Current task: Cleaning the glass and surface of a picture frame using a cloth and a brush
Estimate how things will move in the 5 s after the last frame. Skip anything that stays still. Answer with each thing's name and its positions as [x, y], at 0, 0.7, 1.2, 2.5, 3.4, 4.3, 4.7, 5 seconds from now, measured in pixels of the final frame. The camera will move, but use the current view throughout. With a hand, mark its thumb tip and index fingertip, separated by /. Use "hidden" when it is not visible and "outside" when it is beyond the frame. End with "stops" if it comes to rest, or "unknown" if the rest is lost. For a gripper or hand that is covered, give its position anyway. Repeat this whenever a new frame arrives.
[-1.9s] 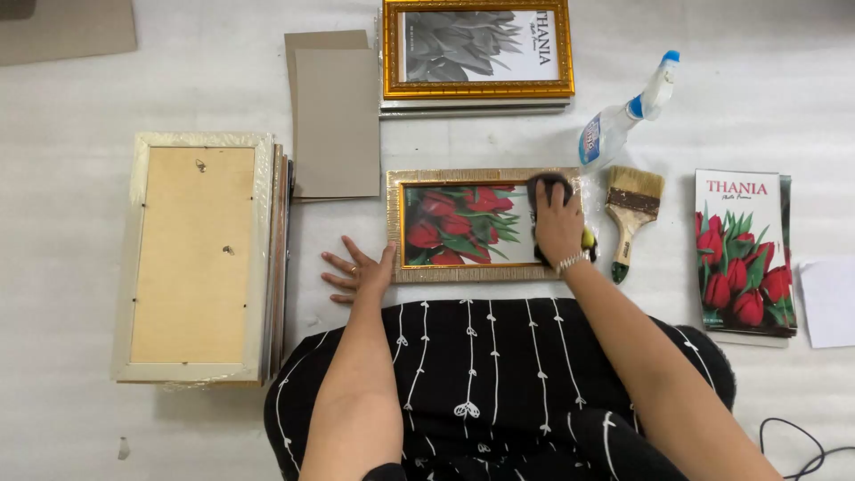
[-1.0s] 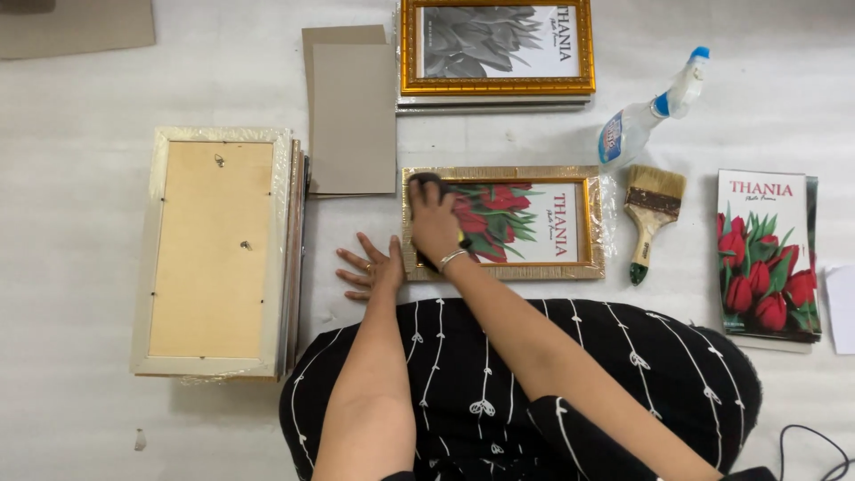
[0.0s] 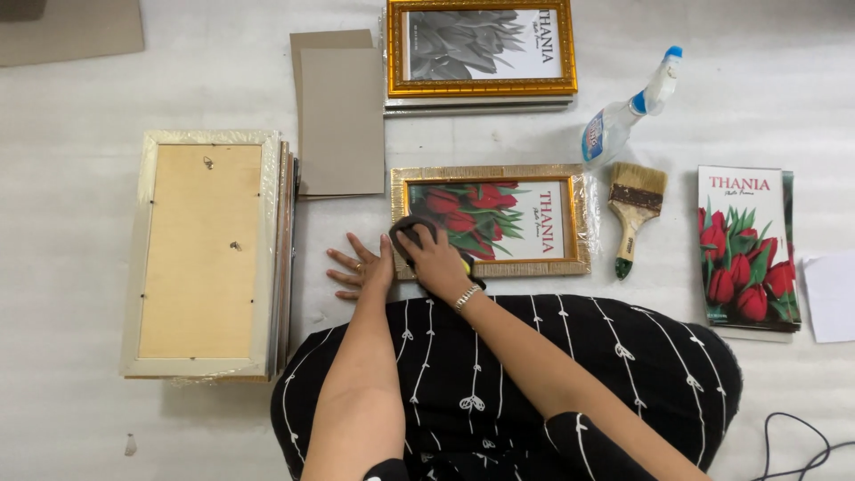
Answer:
dark cleaning cloth with yellow patch: [422, 243] [442, 261] [546, 252] [482, 225] [481, 206] [535, 194] [411, 194] [423, 255]
right hand: [422, 261]/[399, 235] [432, 274]/[418, 244] [550, 270]/[536, 236] [475, 239]/[464, 207] [473, 222]/[470, 190] [527, 201]/[535, 172] [405, 204]/[393, 179] [423, 275]/[397, 264]

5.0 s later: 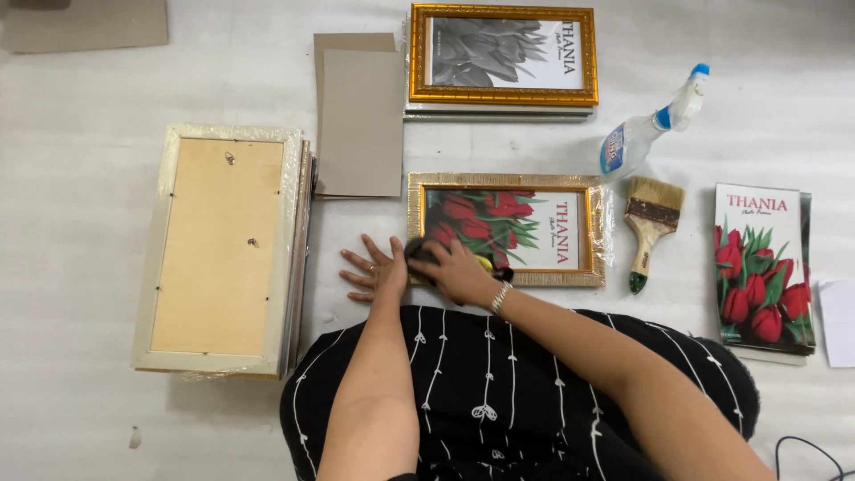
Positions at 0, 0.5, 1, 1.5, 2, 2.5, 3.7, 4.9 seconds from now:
dark cleaning cloth with yellow patch: [438, 257] [480, 188] [529, 209] [531, 258] [568, 205] [581, 223] [548, 210] [419, 257]
left hand: [393, 237]/[362, 240] [397, 237]/[363, 240] [397, 239]/[362, 241] [398, 239]/[362, 241] [398, 238]/[361, 240] [399, 238]/[360, 241] [400, 239]/[361, 241] [424, 270]/[421, 234]
right hand: [438, 276]/[412, 264] [480, 198]/[461, 174] [532, 215]/[506, 196] [537, 272]/[511, 255] [563, 214]/[553, 184] [578, 229]/[570, 200] [539, 223]/[530, 192] [589, 260]/[596, 244]

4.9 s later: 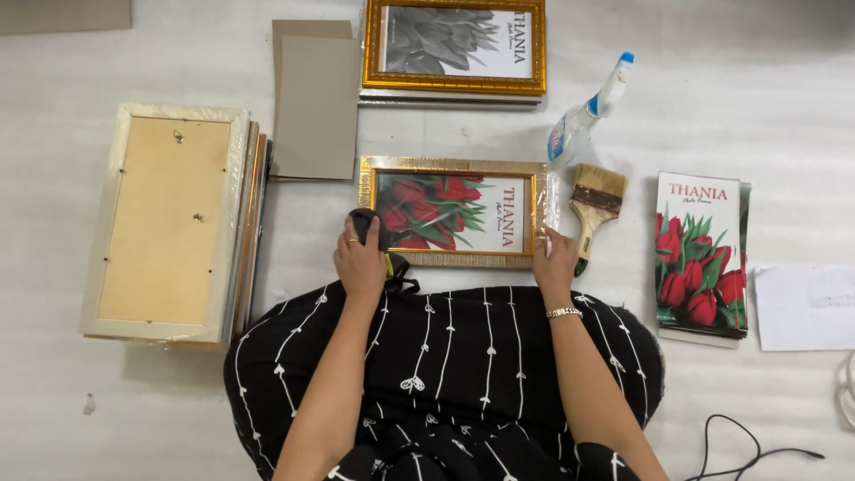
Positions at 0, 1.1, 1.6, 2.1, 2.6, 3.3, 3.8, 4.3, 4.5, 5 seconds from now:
dark cleaning cloth with yellow patch: [374, 240] [386, 225] [521, 221] [385, 208] [474, 197] [498, 195] [436, 203] [462, 217] [523, 226] [377, 230]
left hand: [380, 254]/[375, 218] [394, 231]/[387, 198] [531, 251]/[542, 209] [399, 210]/[385, 178] [480, 215]/[495, 182] [513, 199]/[514, 163] [440, 205]/[455, 183] [478, 230]/[478, 195] [537, 249]/[548, 211] [384, 241]/[381, 206]
right hand: [538, 244]/[545, 229] [553, 238]/[558, 240] [558, 239]/[570, 227] [556, 239]/[554, 227] stops

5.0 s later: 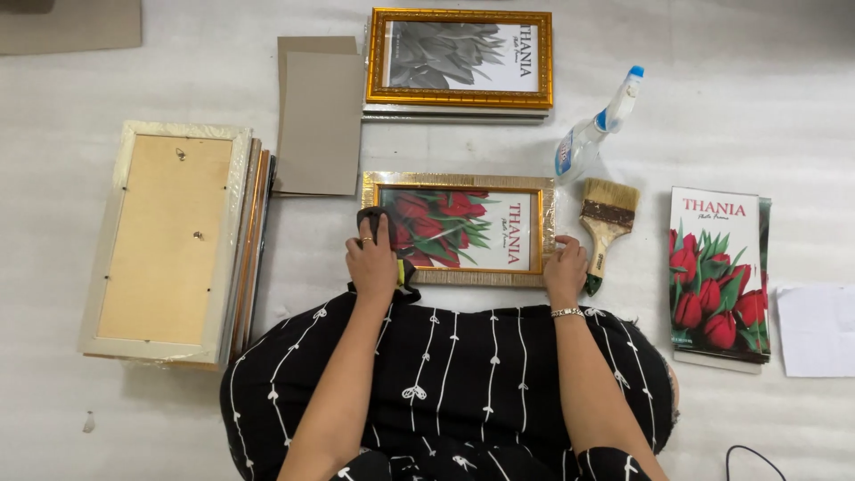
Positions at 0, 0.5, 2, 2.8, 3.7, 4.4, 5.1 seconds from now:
dark cleaning cloth with yellow patch: [379, 240] [527, 255] [393, 256] [453, 260] [487, 260] [509, 264] [527, 235]
left hand: [387, 252]/[383, 217] [540, 265]/[552, 245] [405, 267]/[419, 239] [460, 275]/[482, 256] [489, 266]/[511, 256] [510, 280]/[535, 261] [538, 242]/[551, 218]

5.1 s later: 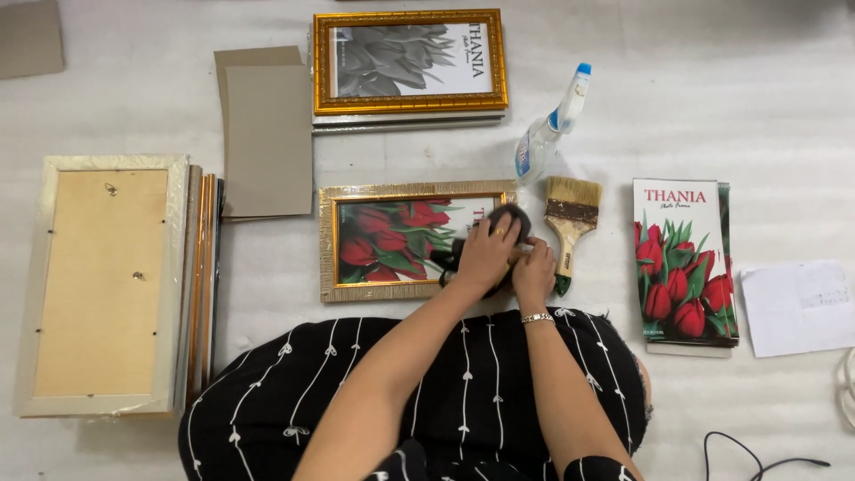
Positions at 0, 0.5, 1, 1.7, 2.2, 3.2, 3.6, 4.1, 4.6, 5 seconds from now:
dark cleaning cloth with yellow patch: [496, 238] [480, 206] [479, 284] [451, 271] [402, 197] [376, 238] [360, 241] [347, 277] [343, 203] [352, 287]
left hand: [507, 244]/[518, 219] [476, 215]/[497, 185] [478, 289]/[497, 282] [456, 280]/[465, 261] [410, 198]/[414, 173] [390, 242]/[391, 219] [373, 242]/[373, 216] [360, 283]/[362, 257] [354, 197]/[342, 176] [359, 295]/[367, 273]

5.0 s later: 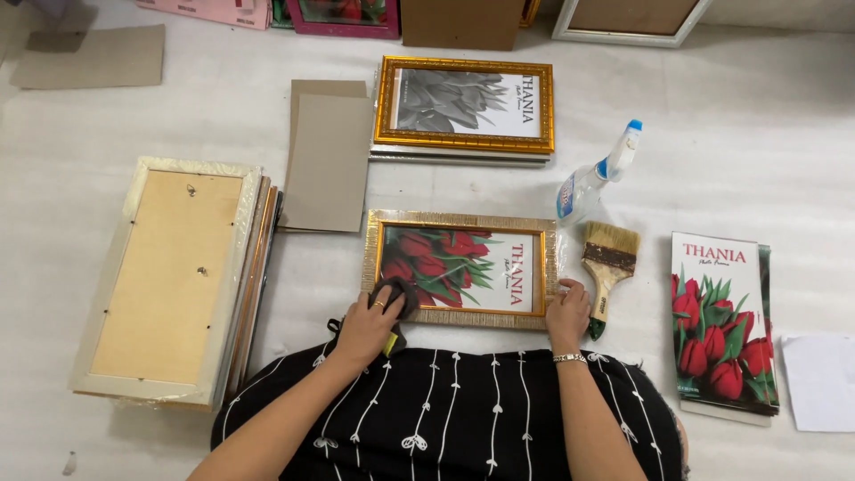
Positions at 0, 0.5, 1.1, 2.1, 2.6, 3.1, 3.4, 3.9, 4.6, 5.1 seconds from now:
dark cleaning cloth with yellow patch: [386, 307] [423, 239] [459, 236] [506, 271] [518, 242] [519, 303] [529, 245] [523, 308] [507, 285] [479, 244]
left hand: [392, 316]/[402, 295] [430, 246]/[436, 222] [457, 240]/[477, 217] [512, 275]/[527, 259] [515, 243]/[536, 220] [521, 310]/[542, 295] [528, 249]/[547, 222] [531, 314]/[546, 307] [516, 295]/[527, 277] [481, 255]/[495, 227]

